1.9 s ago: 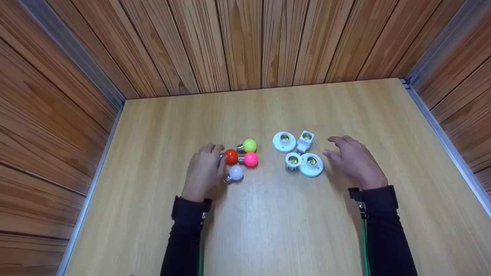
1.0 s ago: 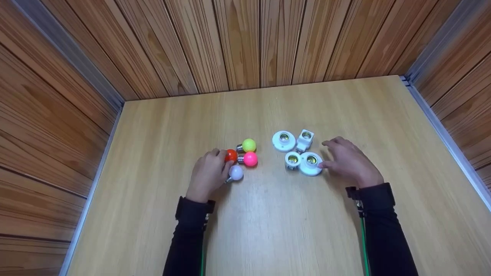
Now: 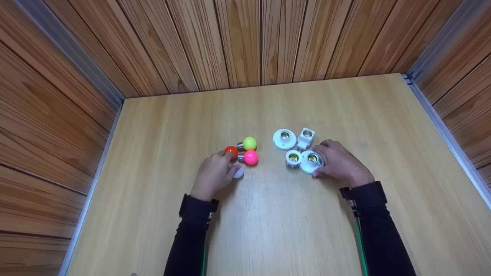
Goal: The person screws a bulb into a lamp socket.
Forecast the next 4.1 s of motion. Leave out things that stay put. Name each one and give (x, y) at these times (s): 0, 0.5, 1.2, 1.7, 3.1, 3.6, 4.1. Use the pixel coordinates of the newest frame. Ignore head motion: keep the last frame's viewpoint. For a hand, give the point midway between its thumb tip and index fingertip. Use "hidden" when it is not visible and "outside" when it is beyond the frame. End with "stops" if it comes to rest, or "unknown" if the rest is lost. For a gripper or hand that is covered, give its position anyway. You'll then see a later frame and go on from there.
white light bulb: (239, 172) (238, 172) (240, 174) (240, 174) (252, 167) (254, 165) (257, 161)
round white lamp socket: (311, 162) (311, 161) (311, 161) (311, 161) (317, 149) stops
left hand: (240, 165) (242, 169) (245, 174) (244, 174) (258, 167) (259, 165) (261, 162)
right hand: (316, 164) (313, 164) (314, 164) (313, 164) (322, 151) stops

